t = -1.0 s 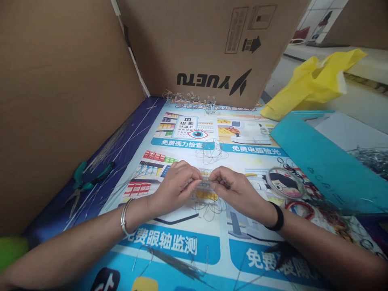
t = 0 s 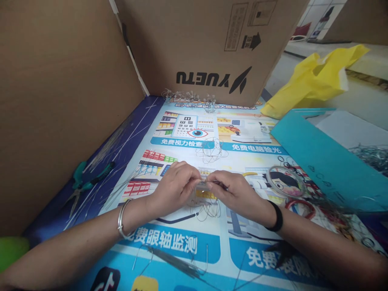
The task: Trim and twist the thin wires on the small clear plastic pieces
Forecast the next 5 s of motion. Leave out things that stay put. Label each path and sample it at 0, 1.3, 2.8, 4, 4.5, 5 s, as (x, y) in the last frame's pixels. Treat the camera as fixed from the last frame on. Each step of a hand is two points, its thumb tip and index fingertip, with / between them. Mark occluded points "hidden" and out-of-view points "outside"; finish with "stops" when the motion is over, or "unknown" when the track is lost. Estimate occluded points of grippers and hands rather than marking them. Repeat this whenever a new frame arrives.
thin wire loop piece with clear plastic: (205, 198) (206, 203) (207, 208) (200, 200) (193, 192) (192, 192)
yellow-handled needle-nose pliers: (249, 177) (249, 177) (249, 177) (237, 186) (233, 183) (230, 175)
left hand: (198, 179)/(199, 182) (199, 184)/(198, 188) (196, 194)/(195, 201) (185, 180)/(192, 183) (181, 174)/(186, 177) (182, 175)/(187, 178)
right hand: (211, 184)/(210, 190) (213, 187)/(213, 194) (218, 196)/(218, 202) (230, 197)/(225, 183) (244, 191)/(235, 186) (225, 181)/(228, 178)

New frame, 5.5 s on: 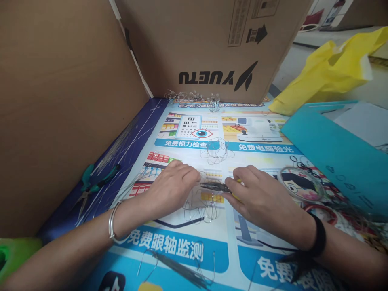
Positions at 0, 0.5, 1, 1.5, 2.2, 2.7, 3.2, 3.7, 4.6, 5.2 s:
thin wire loop piece with clear plastic: (200, 200) (202, 201) (202, 202) (202, 202) (201, 203) (203, 216) (201, 211) (199, 211) (199, 217) (199, 211)
yellow-handled needle-nose pliers: (227, 188) (227, 189) (228, 192) (228, 192) (229, 192) (231, 198) (229, 195) (230, 195) (229, 202) (228, 198)
left hand: (190, 180)/(196, 184) (193, 180)/(196, 185) (194, 182)/(196, 187) (194, 183)/(197, 187) (195, 183)/(201, 188) (201, 198)/(203, 204) (198, 190)/(200, 193) (196, 188)/(199, 194) (198, 201)/(197, 209) (199, 196)/(200, 198)
right hand: (227, 193)/(230, 188) (232, 190)/(232, 189) (229, 192)/(231, 193) (228, 195)/(231, 196) (230, 195)/(232, 193) (230, 203)/(232, 197) (229, 194)/(234, 196) (230, 197)/(234, 197) (230, 202)/(232, 202) (230, 199)/(234, 200)

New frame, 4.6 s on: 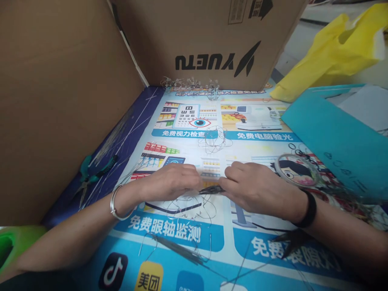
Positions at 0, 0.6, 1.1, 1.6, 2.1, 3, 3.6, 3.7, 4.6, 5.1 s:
thin wire loop piece with clear plastic: (196, 203) (196, 198) (194, 192) (198, 191) (203, 193) (204, 195) stops
yellow-handled needle-nose pliers: (225, 188) (224, 185) (226, 178) stops
left hand: (195, 188)/(194, 195) (196, 183)/(197, 186) (193, 173)/(194, 177) (190, 173)/(197, 174) (192, 175)/(197, 176) stops
right hand: (226, 189)/(229, 189) (227, 185)/(230, 187) (227, 180)/(230, 180) (230, 181)/(231, 182) (233, 182)/(232, 183) (234, 184)/(233, 186) (233, 184)/(232, 187) (233, 184)/(232, 186) (237, 184)/(236, 188) (237, 184)/(236, 188)

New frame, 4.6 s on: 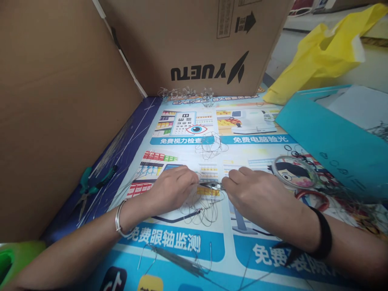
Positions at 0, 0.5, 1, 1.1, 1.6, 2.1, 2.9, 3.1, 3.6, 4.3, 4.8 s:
left hand: (193, 183)/(196, 186) (191, 183)/(195, 184) (189, 181)/(194, 181) (189, 181)/(193, 181) (190, 177)/(192, 180) (191, 178)/(192, 182) (191, 174)/(191, 176) (191, 174)/(191, 177) (191, 175)/(191, 177) stops
right hand: (235, 189)/(233, 193) (234, 189)/(233, 193) (231, 187)/(230, 190) (231, 187)/(229, 188) (226, 187)/(227, 190) (226, 188)/(228, 190) (227, 185)/(228, 187) (229, 183)/(228, 187) (225, 186)/(227, 189) stops

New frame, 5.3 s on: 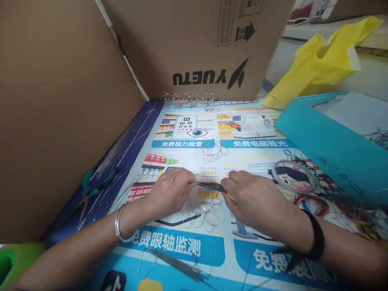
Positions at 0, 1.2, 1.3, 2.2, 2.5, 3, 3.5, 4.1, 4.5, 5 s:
thin wire loop piece with clear plastic: (201, 203) (201, 203) (201, 203) (197, 196) (195, 194) (194, 195) (198, 198) (202, 200) (203, 200) (199, 190)
yellow-handled needle-nose pliers: (223, 189) (223, 189) (223, 189) (225, 183) (227, 180) (226, 181) (224, 185) (223, 187) (223, 186) (228, 175)
left hand: (192, 183)/(194, 184) (192, 182)/(194, 184) (193, 183)/(193, 184) (189, 177)/(192, 179) (188, 177)/(191, 180) (188, 176)/(190, 178) (189, 180)/(193, 180) (191, 181)/(193, 181) (191, 182)/(194, 182) (187, 176)/(190, 176)
right hand: (229, 192)/(227, 192) (232, 191)/(229, 192) (231, 191)/(229, 193) (227, 185)/(228, 186) (229, 183)/(228, 182) (228, 184)/(227, 183) (230, 185)/(229, 186) (231, 186)/(226, 188) (231, 187)/(227, 190) (228, 178)/(227, 177)

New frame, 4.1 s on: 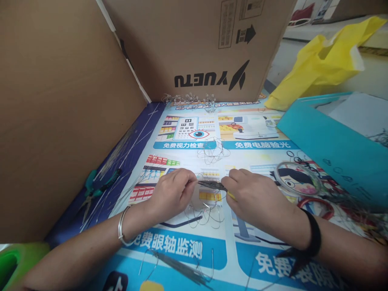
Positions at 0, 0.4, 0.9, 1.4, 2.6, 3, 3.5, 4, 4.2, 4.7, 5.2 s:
thin wire loop piece with clear plastic: (204, 201) (204, 202) (201, 192) (196, 188) (193, 186) (194, 188) (198, 187) (196, 191) (197, 191) (197, 192) (195, 196)
yellow-handled needle-nose pliers: (224, 188) (225, 188) (229, 176) (231, 173) (234, 164) (234, 177) (227, 208) (236, 240) (240, 250) (229, 246) (222, 251)
left hand: (192, 182)/(194, 183) (193, 183)/(195, 183) (188, 177)/(191, 178) (187, 174)/(189, 175) (185, 169)/(186, 171) (185, 171)/(186, 173) (187, 173)/(189, 176) (187, 175)/(188, 176) (188, 175)/(189, 177) stops
right hand: (232, 188)/(228, 190) (232, 189)/(229, 191) (230, 179)/(229, 179) (226, 177)/(226, 170) (228, 171)/(227, 162) (227, 183)/(226, 175) (225, 209)/(219, 202) (238, 239)/(238, 233) (246, 257)/(241, 247) (228, 251)/(232, 243) (231, 252)/(231, 257)

